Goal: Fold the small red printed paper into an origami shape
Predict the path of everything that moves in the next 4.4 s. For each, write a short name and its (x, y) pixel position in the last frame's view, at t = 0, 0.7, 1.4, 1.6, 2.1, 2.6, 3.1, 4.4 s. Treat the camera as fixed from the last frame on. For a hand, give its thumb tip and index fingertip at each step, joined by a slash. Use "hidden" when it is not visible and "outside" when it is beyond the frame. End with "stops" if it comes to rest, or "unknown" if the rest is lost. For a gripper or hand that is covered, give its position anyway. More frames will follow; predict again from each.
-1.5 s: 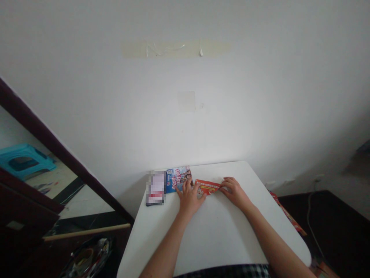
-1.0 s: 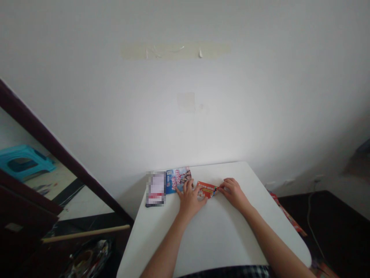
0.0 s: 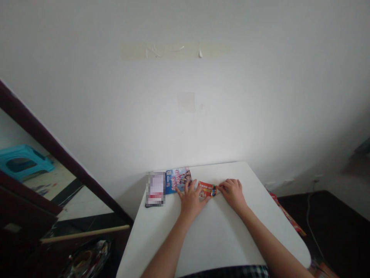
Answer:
left hand: (208, 198)/(203, 189) (209, 198)/(203, 188) (209, 197)/(204, 187) (208, 198)/(204, 188) (209, 198)/(203, 188) (208, 198)/(203, 188) (208, 197)/(203, 183) (212, 199)/(211, 186)

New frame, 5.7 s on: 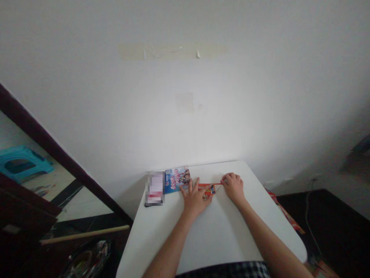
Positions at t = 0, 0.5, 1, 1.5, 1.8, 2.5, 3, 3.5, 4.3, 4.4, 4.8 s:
right hand: (223, 181)/(223, 181) (223, 181)/(221, 179) (219, 184)/(219, 182) (219, 186)/(218, 182) (217, 189)/(217, 183) (215, 189)/(216, 183) (214, 194)/(216, 183) stops

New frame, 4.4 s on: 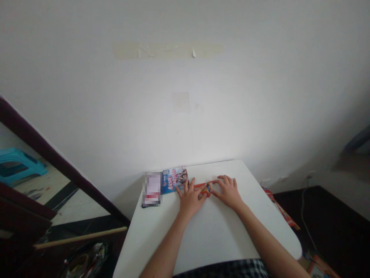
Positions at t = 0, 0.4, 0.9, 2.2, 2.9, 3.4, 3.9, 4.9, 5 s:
left hand: (206, 195)/(206, 185) (208, 196)/(206, 185) (209, 196)/(205, 185) (208, 197)/(205, 186) (208, 197)/(206, 189) (200, 188)/(198, 180) (200, 194)/(201, 186) (205, 197)/(207, 191) (205, 196)/(206, 190)
right hand: (211, 191)/(213, 182) (212, 192)/(213, 183) (214, 185)/(216, 180) (218, 178)/(214, 176) (215, 189)/(211, 182) (217, 183)/(214, 183) (216, 186)/(213, 181) (214, 188)/(211, 182) (213, 190)/(211, 183)

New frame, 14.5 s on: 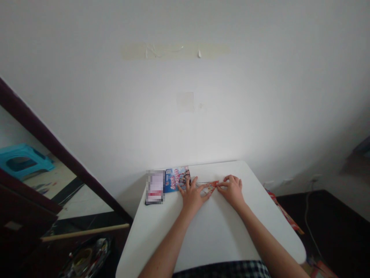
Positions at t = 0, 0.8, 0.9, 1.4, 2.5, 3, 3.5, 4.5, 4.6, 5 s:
right hand: (219, 187)/(217, 186) (224, 181)/(222, 179) (223, 181)/(221, 179) (219, 180)/(219, 180) (215, 189)/(218, 182) (214, 193)/(216, 182) (213, 194)/(215, 182) (214, 192)/(215, 182) (215, 190)/(215, 183) (218, 182)/(218, 180)

